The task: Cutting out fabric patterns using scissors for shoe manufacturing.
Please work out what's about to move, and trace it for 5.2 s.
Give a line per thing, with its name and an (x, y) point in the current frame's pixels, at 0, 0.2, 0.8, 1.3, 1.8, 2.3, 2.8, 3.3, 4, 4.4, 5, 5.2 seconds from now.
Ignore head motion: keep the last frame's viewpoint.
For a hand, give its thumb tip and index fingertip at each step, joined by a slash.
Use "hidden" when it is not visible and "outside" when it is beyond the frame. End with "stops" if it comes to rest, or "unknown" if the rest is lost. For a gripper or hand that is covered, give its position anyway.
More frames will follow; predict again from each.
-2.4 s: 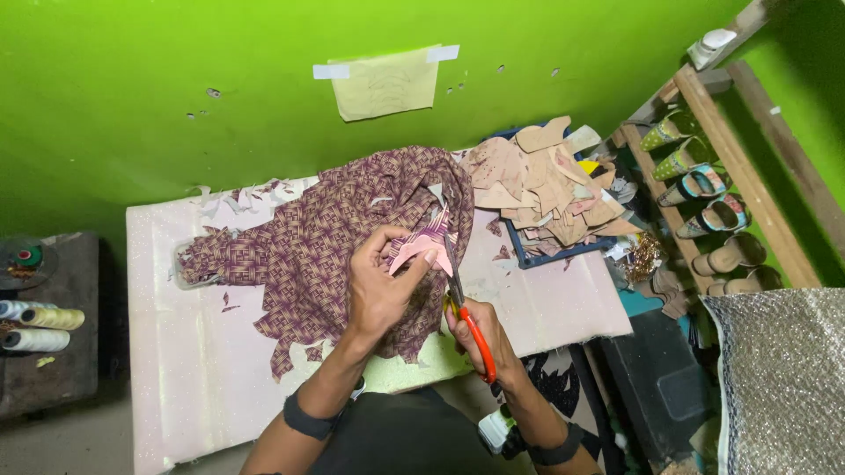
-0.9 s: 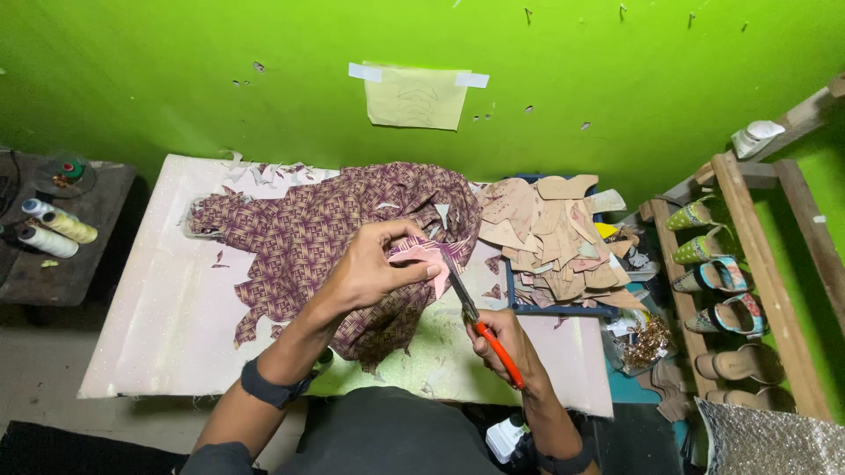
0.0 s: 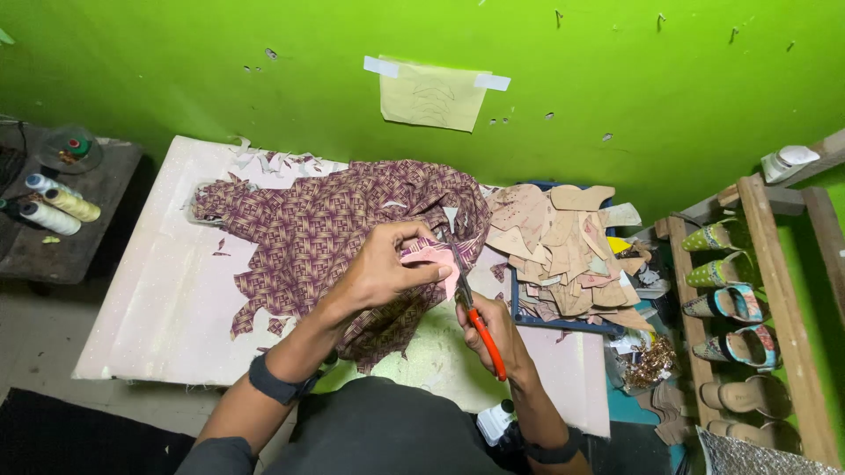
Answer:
orange and yellow handled scissors: (469, 302) (468, 301) (494, 271) (486, 263) (491, 259) (463, 293) (459, 289) (461, 290) (467, 295) stops
small pink pattern template: (437, 261) (441, 258) (435, 276) (435, 272) (433, 266) (428, 241) (436, 250) (433, 249) (428, 257) (429, 249) (437, 238) (437, 239)
left hand: (445, 274)/(436, 260) (450, 266)/(440, 255) (434, 283)/(430, 268) (436, 281)/(435, 268) (434, 263)/(438, 257) (427, 236)/(429, 224) (435, 246)/(437, 235) (429, 242)/(429, 232) (432, 251)/(428, 246) (430, 244)/(423, 239) (437, 239)/(433, 229) (436, 237)/(432, 228)
right hand: (468, 336)/(469, 326) (473, 332)/(467, 326) (455, 291)/(477, 280) (447, 271)/(469, 270) (448, 267)/(473, 268) (457, 312)/(450, 306) (459, 310)/(445, 310) (464, 312)/(457, 322) (466, 321)/(472, 324) (462, 317)/(473, 320) stops

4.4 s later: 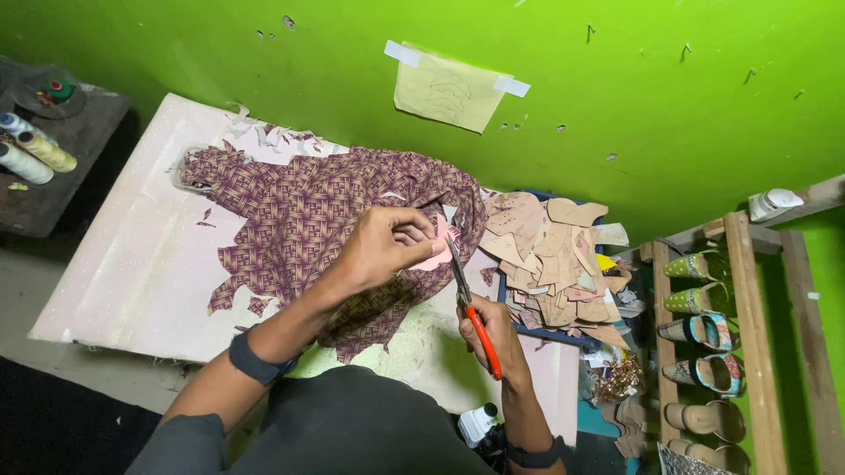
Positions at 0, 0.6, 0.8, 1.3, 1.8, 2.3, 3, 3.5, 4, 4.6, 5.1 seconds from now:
small pink pattern template: (436, 251) (445, 241) (445, 242) (449, 246) (448, 245) (450, 246) (452, 241) (454, 248) (443, 248) (425, 225) (431, 236)
left hand: (438, 246)/(430, 240) (445, 242)/(443, 232) (445, 239)/(441, 230) (448, 245)/(446, 237) (447, 241)/(447, 234) (451, 244)/(450, 239) (451, 238)/(450, 238) (452, 248)/(454, 241) (443, 248)/(442, 240) (423, 227)/(423, 219) (427, 235)/(428, 229)
right hand: (461, 323)/(467, 326) (461, 320)/(458, 327) (463, 318)/(460, 325) (459, 316)/(461, 320) (457, 317)/(462, 316) (461, 316)/(459, 316) (460, 313)/(457, 317) (468, 321)/(455, 314) (473, 319)/(455, 309) (472, 328)/(458, 318) (462, 324)/(448, 327)

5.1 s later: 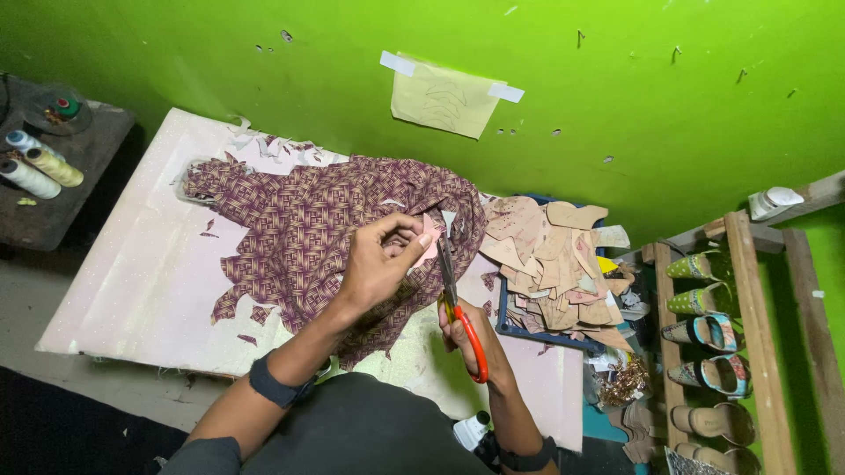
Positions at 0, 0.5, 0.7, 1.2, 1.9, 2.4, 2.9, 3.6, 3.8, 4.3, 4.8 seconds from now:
orange and yellow handled scissors: (453, 301) (454, 295) (456, 296) (459, 299) (459, 296) (460, 298) (463, 293) (415, 368) (407, 371) (406, 361) (382, 348)
small pink pattern template: (428, 240) (434, 251) (435, 251) (435, 254) (445, 259) (441, 260) (441, 258) (355, 310) (361, 315) (330, 330) (216, 394)
left hand: (424, 239)/(425, 234) (433, 248)/(433, 242) (434, 251)/(433, 245) (434, 254)/(431, 251) (444, 261)/(444, 257) (439, 260)/(441, 252) (436, 262)/(440, 254) (356, 308)/(356, 305) (366, 312)/(366, 310) (331, 332)/(326, 335) (214, 392)/(210, 392)
right hand: (460, 326)/(447, 331) (460, 319)/(449, 324) (465, 322)/(452, 327) (465, 327)/(459, 326) (462, 324)/(453, 324) (465, 325)/(454, 326) (459, 316)/(458, 326) (425, 381)/(426, 359) (419, 377)/(418, 362) (417, 365)/(421, 363) (231, 376)/(235, 372)

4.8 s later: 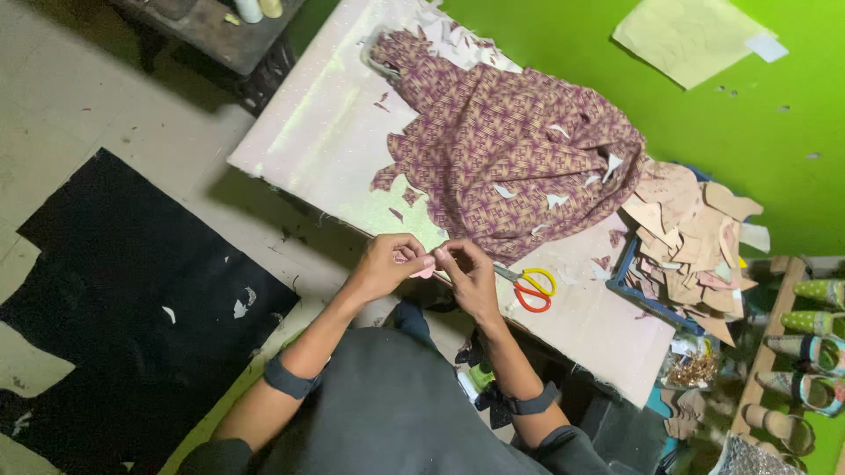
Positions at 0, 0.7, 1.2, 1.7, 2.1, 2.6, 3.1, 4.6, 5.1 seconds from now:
small pink pattern template: (425, 265) (338, 255) (374, 183) (388, 96) hidden hidden hidden hidden hidden
large purple patterned fabric: (522, 156) (522, 156) (522, 156) (522, 156) (522, 156) (509, 160) (523, 157) (515, 171) (561, 182)
small purple patterned fabric cutout: (432, 263) (314, 214) (361, 143) (396, 57) (389, 35) hidden hidden hidden hidden
left hand: (432, 263)/(424, 262) (300, 190)/(323, 204) (342, 133)/(340, 129) (382, 43)/(380, 36) (378, 26)/(370, 8) (375, 78)/(373, 83) (397, 107)/(396, 107) (473, 172)/(453, 148) (631, 163)/(652, 145)
right hand: (439, 256)/(438, 253) (330, 209)/(329, 209) (375, 146)/(376, 148) (398, 63)/(402, 65) (401, 62)/(425, 53) (428, 89)/(432, 92) (485, 116)/(505, 112) (520, 219)/(564, 195) (599, 196)/(610, 202)

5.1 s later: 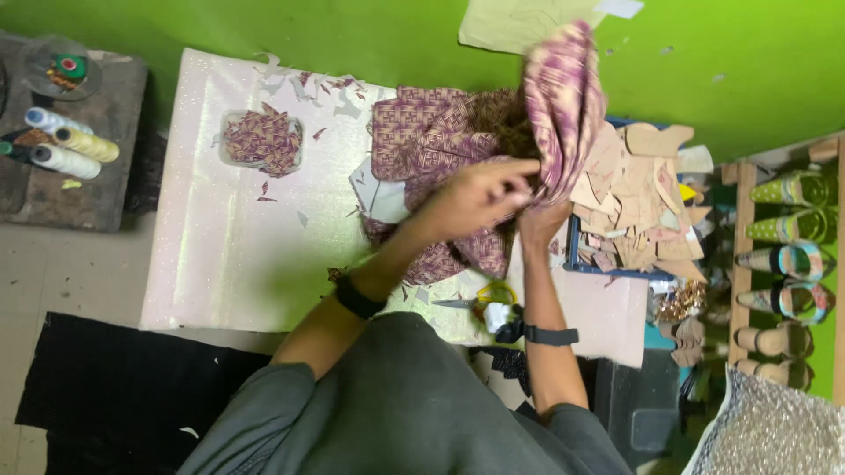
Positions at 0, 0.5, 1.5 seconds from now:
large purple patterned fabric: (486, 165) (455, 182) (442, 183)
left hand: (520, 200)/(536, 167) (422, 218)/(394, 227) (353, 141)/(359, 151)
right hand: (522, 190)/(536, 185) (472, 234)/(533, 189) (439, 218)/(492, 162)

